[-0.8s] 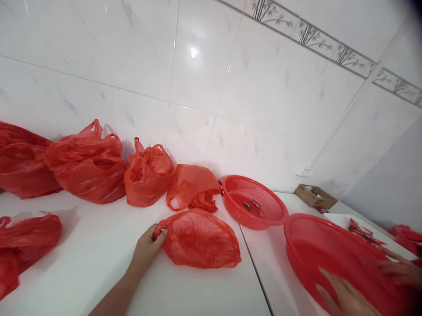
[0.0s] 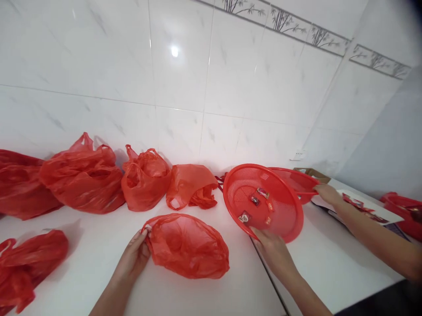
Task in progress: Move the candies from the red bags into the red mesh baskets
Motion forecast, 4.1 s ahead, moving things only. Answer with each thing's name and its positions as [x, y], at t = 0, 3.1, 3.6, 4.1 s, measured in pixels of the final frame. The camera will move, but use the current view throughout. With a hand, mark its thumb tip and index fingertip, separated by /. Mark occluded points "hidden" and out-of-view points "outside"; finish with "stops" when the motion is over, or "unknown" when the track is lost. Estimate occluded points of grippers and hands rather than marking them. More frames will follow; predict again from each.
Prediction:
red plastic bag: [187, 247] [204, 235] stops
red mesh basket: [262, 204] hidden hidden [294, 233]
left hand: [148, 230]/[149, 227] [168, 236]/[166, 234] unknown

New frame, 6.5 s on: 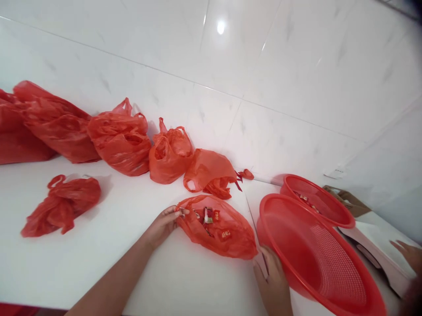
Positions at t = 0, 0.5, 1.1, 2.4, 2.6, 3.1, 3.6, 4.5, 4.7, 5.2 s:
red plastic bag: [215, 228] [216, 216] [225, 214] [203, 225] [207, 224] [214, 234] [215, 232] [206, 227] [206, 229] [210, 235]
left hand: [180, 212]/[183, 212] [194, 187]/[189, 192] [187, 150]/[184, 153] [186, 235]/[171, 206] [191, 223]/[185, 215] [187, 215]/[186, 212] [195, 215]/[197, 214] [205, 199]/[211, 205] [208, 201]/[212, 206] [215, 215]/[210, 197]
right hand: [256, 260]/[258, 247] [249, 217]/[243, 215] [277, 210]/[278, 222] [233, 241]/[231, 240] [249, 231]/[251, 235] [263, 262]/[260, 216] [256, 207]/[248, 208] [225, 201]/[215, 201] [215, 207]/[210, 205] [214, 201]/[213, 212]

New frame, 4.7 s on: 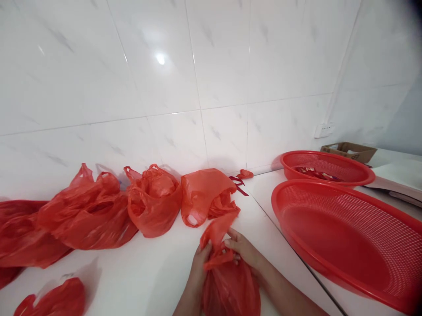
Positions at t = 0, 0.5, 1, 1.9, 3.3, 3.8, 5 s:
red plastic bag: [228, 276] [235, 283] [231, 282] [234, 293] [233, 285] [227, 268] [223, 267]
left hand: [215, 237]/[223, 239] [230, 252]/[216, 228] [212, 238]/[217, 237] [215, 254]/[223, 257] [215, 247]/[214, 244] [192, 242]/[196, 242] [222, 259]/[212, 232]
right hand: [225, 241]/[220, 238] [222, 231]/[228, 244] [224, 241]/[219, 232] [225, 259]/[216, 237] [227, 241]/[220, 228] [241, 226]/[242, 221] [223, 239]/[217, 231]

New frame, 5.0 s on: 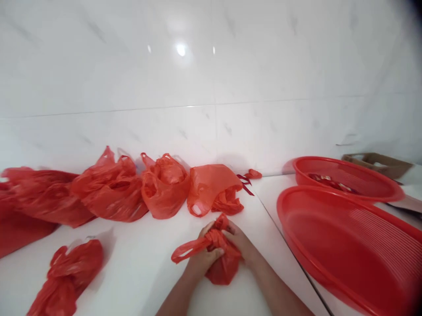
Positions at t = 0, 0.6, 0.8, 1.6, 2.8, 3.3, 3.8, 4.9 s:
red plastic bag: [221, 255] [139, 258] [86, 261] [96, 266] stops
red plastic bag: hidden hidden hidden [229, 202] [221, 223] [237, 222] [234, 219] [236, 231]
left hand: [221, 248]/[215, 222] [136, 248]/[134, 239] [86, 250]/[39, 248] [153, 275]/[150, 259] [207, 227]/[206, 215] [195, 218]/[195, 210] [194, 219]/[189, 213] [225, 269]/[229, 252]
right hand: [224, 230]/[219, 222] [226, 228]/[223, 222] [226, 228]/[223, 222] [229, 224]/[228, 216] [232, 247]/[228, 244] [255, 234]/[253, 233] [253, 237]/[254, 232] [250, 233]/[241, 227]

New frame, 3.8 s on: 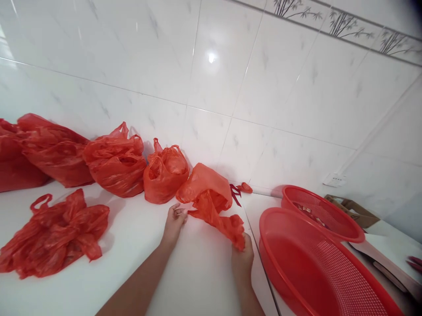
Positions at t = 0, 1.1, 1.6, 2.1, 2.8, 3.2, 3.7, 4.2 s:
red plastic bag: [221, 219] [222, 229] [207, 252] [206, 244] [198, 265] [193, 275] [205, 253] [201, 263]
left hand: [185, 209]/[181, 204] [205, 256]/[211, 245] [209, 251]/[207, 242] [192, 233]/[191, 233] [174, 261]/[184, 254] [174, 247]/[170, 257] [162, 239]/[163, 247] [195, 260]/[201, 251]
right hand: [234, 238]/[235, 235] [233, 233]/[225, 227] [213, 246]/[211, 231] [221, 235]/[219, 235] [231, 233]/[224, 237] [234, 232]/[234, 228] [219, 259]/[213, 261] [222, 270]/[213, 245]

